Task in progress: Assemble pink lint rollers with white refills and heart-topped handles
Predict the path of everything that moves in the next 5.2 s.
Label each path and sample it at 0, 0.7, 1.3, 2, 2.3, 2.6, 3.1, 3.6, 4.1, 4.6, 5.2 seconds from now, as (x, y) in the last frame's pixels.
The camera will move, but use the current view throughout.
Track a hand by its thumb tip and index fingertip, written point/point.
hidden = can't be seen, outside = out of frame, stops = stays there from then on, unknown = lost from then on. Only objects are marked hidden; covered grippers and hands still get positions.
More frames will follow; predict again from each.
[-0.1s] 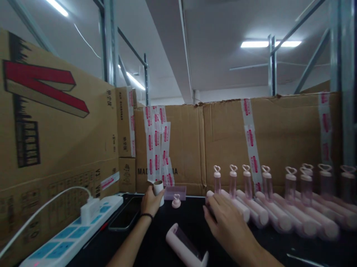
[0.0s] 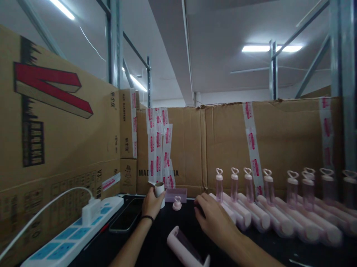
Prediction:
white refill roll: (160, 194) (158, 187) (162, 186) (171, 182) (187, 194) (188, 193) (186, 198) (163, 186) (163, 184) (164, 184) (171, 184)
round pink end cap: hidden hidden hidden (189, 190) (199, 176) (195, 178) (189, 178) (162, 174) hidden hidden hidden
round pink end cap: (177, 207) (177, 207) (177, 207) (177, 207) (177, 207) (177, 207) (177, 207) (177, 207) (179, 198) (181, 189) (184, 186)
pink heart-shaped handle cap: (178, 202) (190, 212) stops
left hand: (163, 191)/(160, 187) (162, 185)/(158, 182) (165, 183)/(162, 180) (176, 182)/(174, 179) (193, 192)/(194, 184) (194, 191)/(195, 179) (191, 189)/(191, 176) (166, 176)/(163, 173) (164, 176)/(154, 174) (167, 177)/(153, 179) (171, 176)/(162, 179)
right hand: (199, 207)/(195, 207) (192, 205)/(193, 207) (174, 205)/(180, 202) (190, 192)/(191, 190) (202, 181)/(199, 175) (200, 190)/(192, 175) (194, 184)/(188, 179) (183, 198)/(182, 198) (178, 203)/(179, 200) (181, 194)/(179, 189) (179, 189)/(183, 188)

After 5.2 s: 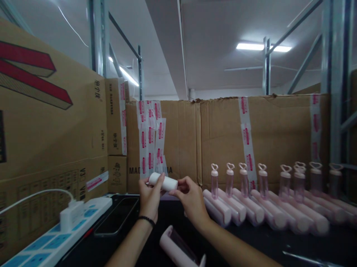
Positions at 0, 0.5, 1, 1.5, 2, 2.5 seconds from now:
white refill roll: (163, 182) (164, 186) (149, 190) (160, 193) (170, 200) (177, 197)
pink roller frame: (178, 251) (178, 251) (167, 261) (185, 255) (194, 231) (194, 216)
round pink end cap: (177, 185) (168, 193) (155, 199) hidden hidden hidden
translucent pink handle tube: (184, 245) (184, 245) (186, 238) (189, 231) (196, 208) (200, 202)
left hand: (164, 174)/(153, 178) (159, 175)/(162, 173) (146, 177)/(146, 177) (161, 179)/(161, 178) (185, 191)/(180, 185) (191, 191)/(183, 180)
right hand: (173, 188)/(176, 187) (167, 190)/(170, 181) (184, 247)/(185, 252) (196, 241)/(193, 231) (198, 219)/(195, 216) (192, 204)/(191, 204)

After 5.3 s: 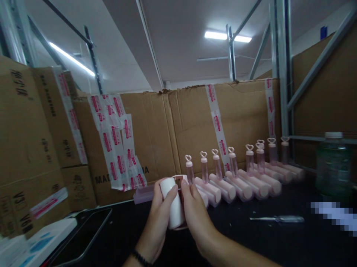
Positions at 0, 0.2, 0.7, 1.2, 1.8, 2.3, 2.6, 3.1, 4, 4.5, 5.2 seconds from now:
white refill roll: (172, 202) (171, 205) (168, 207) (172, 207) (171, 197) (133, 195) (135, 197) (142, 199) (144, 199) (145, 194) (130, 204)
pink roller frame: hidden (183, 209) (179, 213) (183, 211) (179, 201) (143, 191) (145, 194) (152, 197) (154, 199) (156, 194) (127, 225)
translucent pink handle tube: hidden hidden hidden hidden hidden (170, 227) (172, 194) (172, 189) (173, 192) (176, 182) (125, 186)
left hand: (179, 186)/(174, 181) (179, 187)/(175, 183) (179, 189)/(176, 186) (182, 192)/(179, 181) (178, 186)/(174, 181) (141, 177)/(144, 183) (146, 179)/(146, 185) (156, 182)/(153, 186) (158, 181)/(158, 186) (158, 178)/(160, 185) (134, 179)/(135, 178)

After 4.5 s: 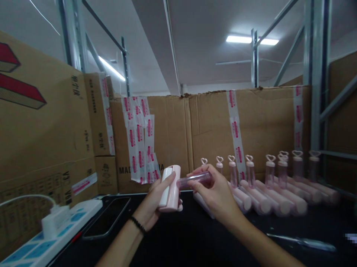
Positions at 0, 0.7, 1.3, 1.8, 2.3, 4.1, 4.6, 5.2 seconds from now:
white refill roll: (165, 187) (151, 194) (140, 200) (148, 199) (147, 202) (142, 190) (175, 199) (179, 201)
pink roller frame: (174, 188) (148, 211) (148, 191) (157, 189) (157, 192) (135, 186) (167, 192) (172, 193)
pink heart-shaped handle cap: (180, 205) (180, 205) (185, 182) (194, 184) (196, 190) (104, 167) (143, 165) (147, 163)
translucent pink handle tube: (195, 180) (148, 177) (171, 188) (182, 189) (184, 194) (120, 177) (157, 180) (162, 179)
translucent pink roller cover: hidden hidden hidden hidden hidden (164, 195) (184, 213) (186, 211)
left hand: (177, 174)/(177, 182) (156, 172)/(156, 172) (179, 189)/(177, 193) (189, 192)/(185, 195) (194, 198)/(188, 200) (116, 168)/(113, 170) (156, 170)/(153, 172) (160, 169)/(156, 170)
right hand: (190, 181)/(196, 176) (177, 195)/(177, 190) (183, 178)/(187, 179) (191, 183)/(193, 186) (190, 190)/(199, 193) (171, 196)/(175, 188) (193, 197)/(198, 183) (197, 193)/(200, 182)

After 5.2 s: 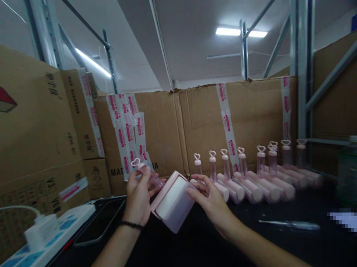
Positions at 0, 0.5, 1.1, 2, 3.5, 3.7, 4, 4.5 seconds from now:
white refill roll: (172, 199) (172, 200) (182, 200) hidden hidden hidden hidden hidden
pink roller frame: (165, 192) (164, 192) (173, 194) (189, 209) (187, 193) (187, 193) (186, 194) (176, 192)
pink heart-shaped handle cap: (138, 164) (140, 164) (146, 167) (153, 179) (175, 160) (174, 161) (176, 160) (167, 161)
translucent pink handle tube: (154, 179) (155, 180) (162, 181) (173, 192) (179, 175) (178, 175) (179, 175) (171, 175)
translucent pink roller cover: (180, 208) (179, 210) (186, 207) (202, 213) hidden hidden hidden hidden
pink heart-topped lint roller: (200, 188) (200, 188) (200, 188) (200, 188) (200, 188) (200, 188) (201, 190) (192, 193)
pink heart-topped lint roller: (219, 190) (219, 190) (219, 190) (219, 190) (219, 190) (219, 190) (219, 190) (207, 190)
pink heart-topped lint roller: (231, 188) (231, 188) (231, 188) (231, 188) (231, 188) (231, 188) (231, 188) (220, 189)
pink heart-topped lint roller: (248, 188) (248, 188) (248, 188) (248, 188) (248, 188) (248, 188) (248, 188) (234, 189)
pink heart-topped lint roller: (265, 186) (265, 186) (265, 186) (265, 186) (265, 186) (265, 186) (265, 186) (247, 188)
pink heart-topped lint roller: (280, 184) (280, 184) (280, 184) (280, 184) (280, 184) (280, 184) (280, 184) (260, 186)
pink heart-topped lint roller: (279, 174) (279, 174) (279, 174) (279, 174) (279, 174) (279, 174) (279, 174) (263, 174)
pink heart-topped lint roller: (292, 176) (292, 176) (292, 176) (292, 176) (292, 176) (292, 176) (282, 174) (270, 172)
pink heart-topped lint roller: (308, 175) (308, 175) (308, 175) (308, 175) (302, 163) (299, 162) (292, 166) (283, 170)
left hand: (151, 169)/(147, 170) (152, 169)/(149, 170) (162, 171)/(158, 174) (177, 179)/(172, 186) (194, 185)/(178, 176) (195, 190)/(181, 180) (194, 192)/(182, 180) (184, 195)/(178, 182)
right hand: (189, 189)/(193, 178) (189, 190)/(193, 180) (195, 182)/(195, 182) (207, 183)/(202, 184) (286, 149)/(292, 147) (286, 151)/(293, 149) unknown

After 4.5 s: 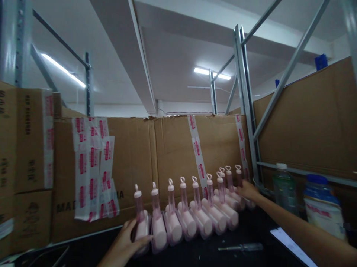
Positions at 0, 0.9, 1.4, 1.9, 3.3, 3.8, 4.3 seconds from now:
pink roller frame: (142, 230) (116, 236) (114, 233) stops
pink heart-shaped handle cap: (137, 191) (116, 193) stops
translucent pink handle tube: (139, 208) (117, 210) stops
pink heart-topped lint roller: (159, 230) (131, 238) (133, 227) stops
pink heart-topped lint roller: (173, 225) (147, 223) stops
pink heart-topped lint roller: (187, 222) (162, 228) (162, 228) (161, 221) (162, 217) stops
pink heart-topped lint roller: (201, 220) (178, 228) (178, 228) (174, 225) (175, 214) stops
pink heart-topped lint roller: (214, 217) (187, 212) stops
pink heart-topped lint roller: (227, 213) (199, 209) stops
pink heart-topped lint roller: (228, 200) (213, 209) (210, 206) stops
pink heart-topped lint roller: (234, 197) (220, 205) (218, 202) stops
pink heart-topped lint roller: (245, 194) (230, 199) (230, 204) (230, 204) (227, 197) (226, 197) (232, 195)
left hand: (149, 233)/(146, 216) (114, 237)/(112, 250) (152, 244)/(157, 244) (165, 244)/(169, 238) (133, 245)/(136, 245) unknown
right hand: (237, 186)/(239, 183) (224, 199)/(225, 202) (193, 233)/(194, 241) (184, 248)/(177, 257) (225, 214)/(226, 218) (218, 200)/(220, 207) (233, 190)/(237, 195)

